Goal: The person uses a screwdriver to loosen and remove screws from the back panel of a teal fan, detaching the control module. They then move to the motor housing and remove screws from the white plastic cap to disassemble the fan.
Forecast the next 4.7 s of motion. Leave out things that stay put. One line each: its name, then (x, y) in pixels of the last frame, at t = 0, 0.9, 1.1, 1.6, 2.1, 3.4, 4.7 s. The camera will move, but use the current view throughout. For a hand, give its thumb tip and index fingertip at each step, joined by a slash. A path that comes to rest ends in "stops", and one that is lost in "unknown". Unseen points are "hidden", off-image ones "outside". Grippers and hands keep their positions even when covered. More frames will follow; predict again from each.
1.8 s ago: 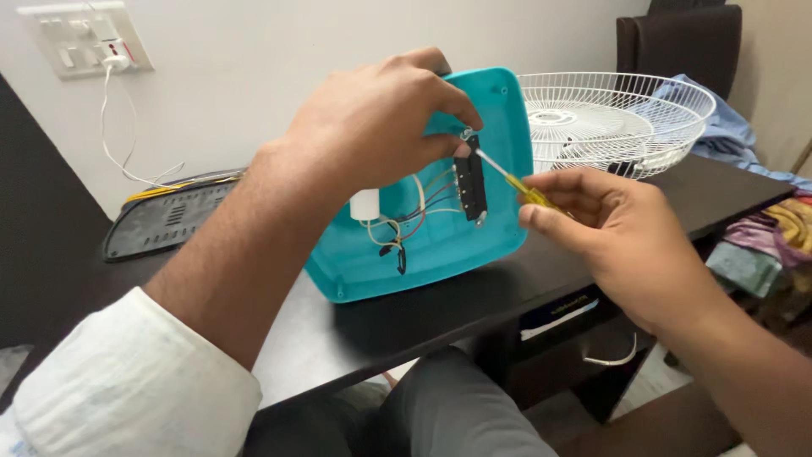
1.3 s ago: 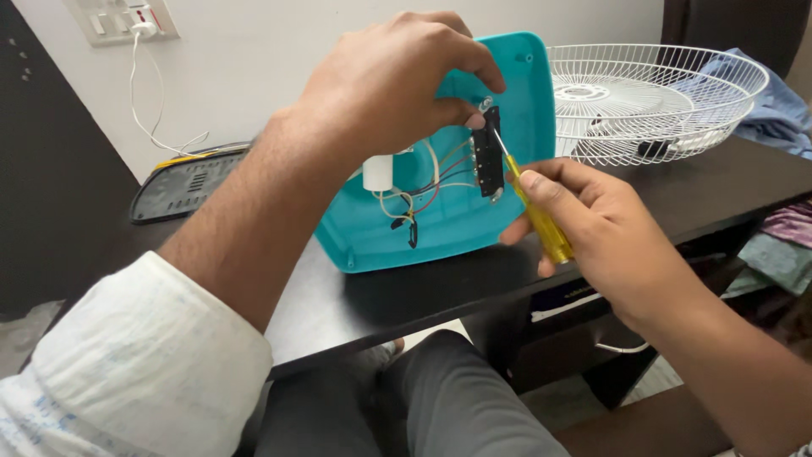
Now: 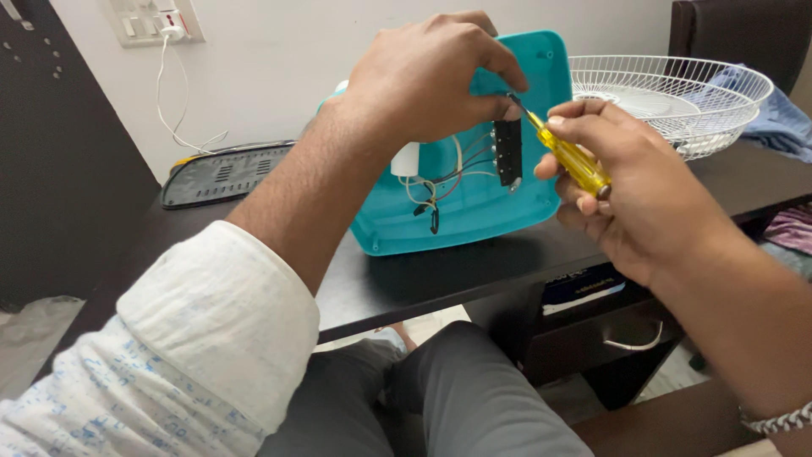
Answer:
yellow-handled screwdriver: (560, 147) (568, 108) (558, 83) (559, 90) (560, 107) (562, 113) (582, 114)
left hand: (511, 116)/(513, 85) (510, 104)/(517, 83) (514, 97)/(517, 69) (510, 103)/(514, 81) (510, 100)/(513, 79) (507, 108)/(507, 84) (509, 113)/(508, 82)
right hand: (562, 118)/(558, 121) (552, 121)/(581, 84) (529, 113)/(553, 75) (563, 129)/(588, 88) (561, 133)/(597, 91) (570, 152)/(577, 101) (584, 146)/(626, 109)

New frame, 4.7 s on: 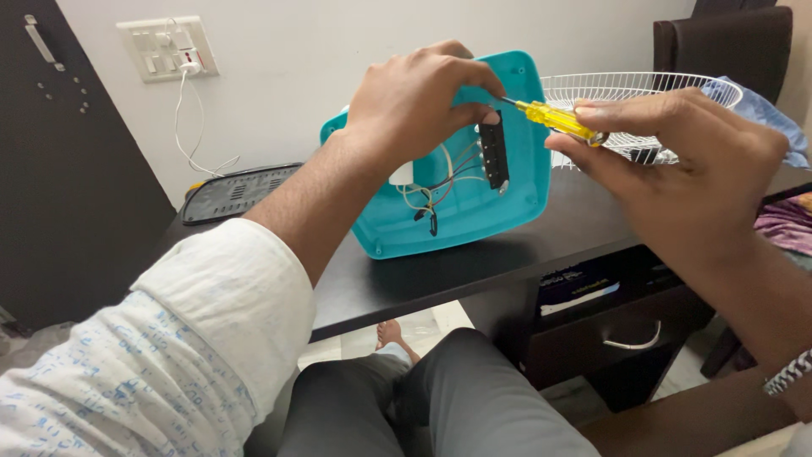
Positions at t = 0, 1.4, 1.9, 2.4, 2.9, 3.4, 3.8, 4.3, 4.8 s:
yellow-handled screwdriver: (552, 118) (547, 126) (547, 118) (545, 117) (533, 131) (528, 136) (535, 120) (528, 120) (538, 118)
left hand: (494, 123)/(493, 96) (494, 126)/(492, 98) (496, 123)/(492, 96) (496, 124)/(493, 97) (493, 119)/(493, 101) (494, 121)/(499, 105) (495, 125)/(501, 79) (500, 122)/(496, 101) (497, 121)/(498, 98)
right hand: (556, 146)/(588, 112) (558, 136)/(611, 135) (570, 114)/(606, 128) (562, 111)/(605, 128) (529, 142)/(562, 128) (525, 158)/(545, 135) (533, 139)/(551, 107) (537, 144)/(536, 103) (545, 136)/(565, 100)

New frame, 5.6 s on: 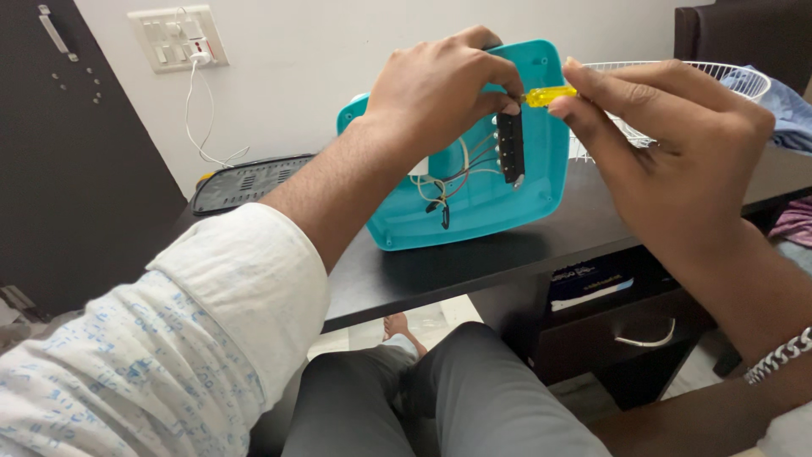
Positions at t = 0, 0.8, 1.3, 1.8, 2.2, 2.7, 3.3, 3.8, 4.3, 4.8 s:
yellow-handled screwdriver: (549, 96) (563, 102) (571, 90) (556, 106) (569, 102) (569, 97) (557, 100) (567, 97) (563, 102) (570, 99)
left hand: (512, 112)/(512, 88) (533, 104)/(537, 88) (539, 100)/(537, 81) (534, 107)/(547, 91) (535, 100)/(545, 82) (542, 104)/(555, 82) (540, 102)/(537, 82) (536, 107)/(548, 77) (534, 109)/(525, 93) (530, 102)/(534, 93)
right hand: (570, 110)/(580, 71) (578, 115)/(585, 87) (591, 102)/(594, 71) (573, 130)/(570, 95) (583, 117)/(611, 89) (595, 114)/(597, 84) (575, 121)/(582, 100) (589, 117)/(603, 82) (564, 132)/(577, 105) (599, 117)/(591, 95)

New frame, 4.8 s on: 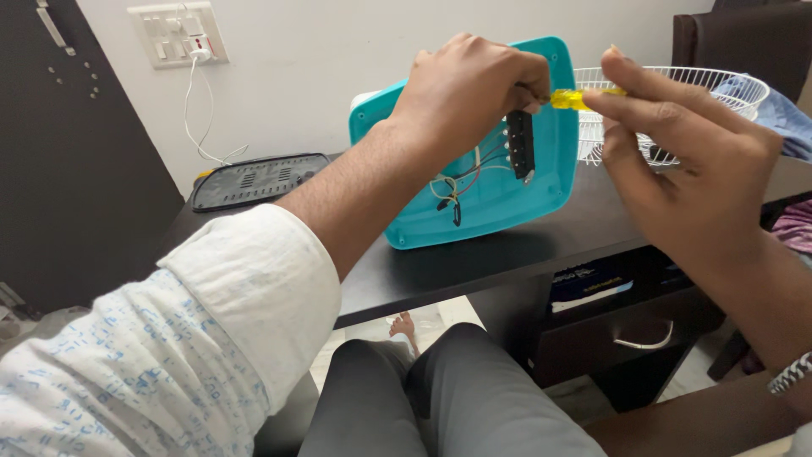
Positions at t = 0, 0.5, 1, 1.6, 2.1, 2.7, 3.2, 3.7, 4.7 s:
yellow-handled screwdriver: (576, 99) (579, 107) (613, 89) (597, 107) (585, 110) (586, 99) (593, 88) (581, 99) (565, 118)
left hand: (535, 102)/(539, 93) (532, 104)/(537, 90) (511, 91)/(544, 39) (519, 89)/(539, 50) (518, 91)/(537, 45) (520, 96)/(541, 44) (526, 91)/(542, 30) (525, 100)/(532, 90) (522, 101)/(527, 93)
right hand: (605, 117)/(597, 95) (603, 118)/(597, 87) (637, 89)/(660, 69) (607, 116)/(621, 92) (585, 132)/(593, 80) (587, 122)/(593, 43) (587, 100)/(618, 25) (606, 98)/(623, 12) (571, 148)/(602, 106)

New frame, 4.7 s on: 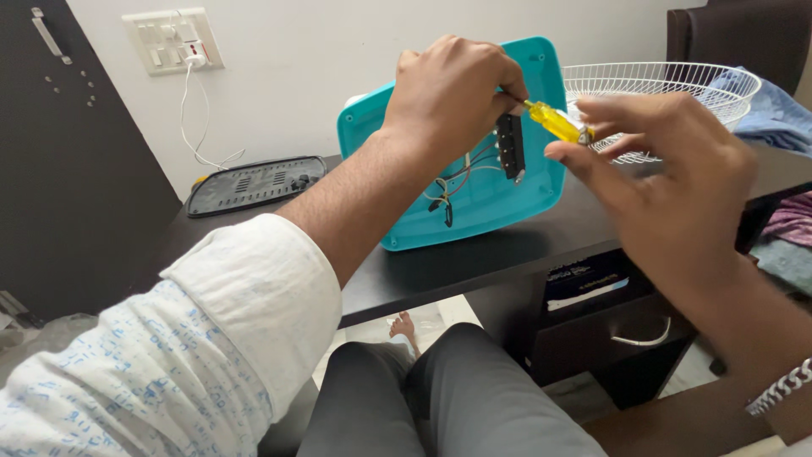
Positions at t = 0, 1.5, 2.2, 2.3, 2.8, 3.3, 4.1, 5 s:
yellow-handled screwdriver: (552, 121) (561, 96) (558, 96) (560, 93) (574, 129) (641, 109) (555, 142) (559, 151)
left hand: (513, 103)/(518, 96) (515, 99)/(517, 92) (516, 102)/(517, 92) (514, 100)/(517, 92) (515, 97)/(517, 97) (511, 83)/(523, 62) (516, 97)/(504, 95) (522, 109)/(514, 91)
right hand: (559, 149)/(587, 108) (582, 107)/(578, 82) (586, 111)/(586, 80) (583, 111)/(582, 77) (566, 129)/(590, 110) (683, 83)/(622, 122) (521, 153)/(549, 136) (521, 155)/(538, 156)

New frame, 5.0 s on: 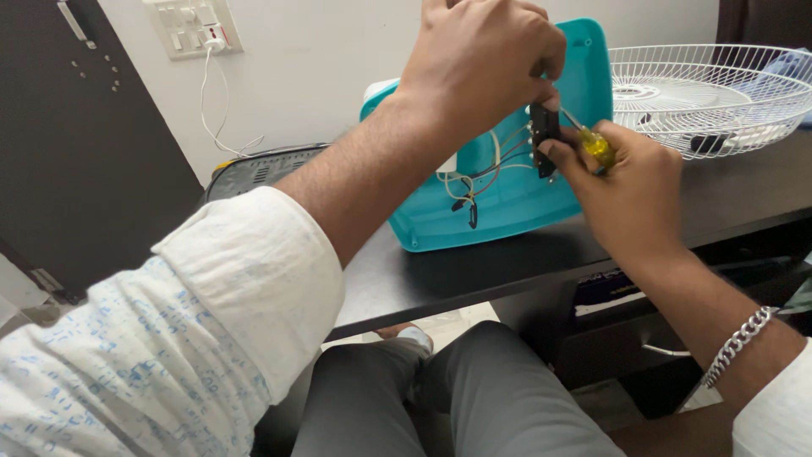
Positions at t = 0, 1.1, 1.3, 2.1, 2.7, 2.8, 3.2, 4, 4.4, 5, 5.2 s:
yellow-handled screwdriver: (591, 143) (591, 147) (600, 140) (368, 267) (380, 241) (387, 232) (531, 212) (614, 199) (531, 179) (529, 169) (526, 167)
teal table fan body: (494, 140) (499, 139) (495, 145) (517, 145) (517, 145) (517, 145) (517, 145) (517, 150) (499, 146) stops
small metal screw: hidden (570, 46) (444, 99) (212, 199) (213, 201) (213, 201) hidden hidden hidden hidden hidden
left hand: (552, 96)/(544, 76) (552, 47)/(543, 32) (389, 18)/(372, 5) (210, 199)/(216, 190) (211, 155)/(211, 148) (227, 135)/(227, 126) (410, 65)/(410, 41) (490, 163)/(510, 99) (465, 154)/(471, 125) (471, 148)/(471, 127) (469, 148)/(470, 127)
right hand: (548, 147)/(568, 148) (551, 150)/(574, 146) (554, 126)/(583, 151) (338, 289)/(386, 302) (382, 260)/(403, 278) (404, 241)/(408, 262) (550, 228)/(550, 228) (630, 200)/(600, 175) (540, 183)/(521, 155) (545, 167)/(523, 154) (541, 162)/(519, 151)

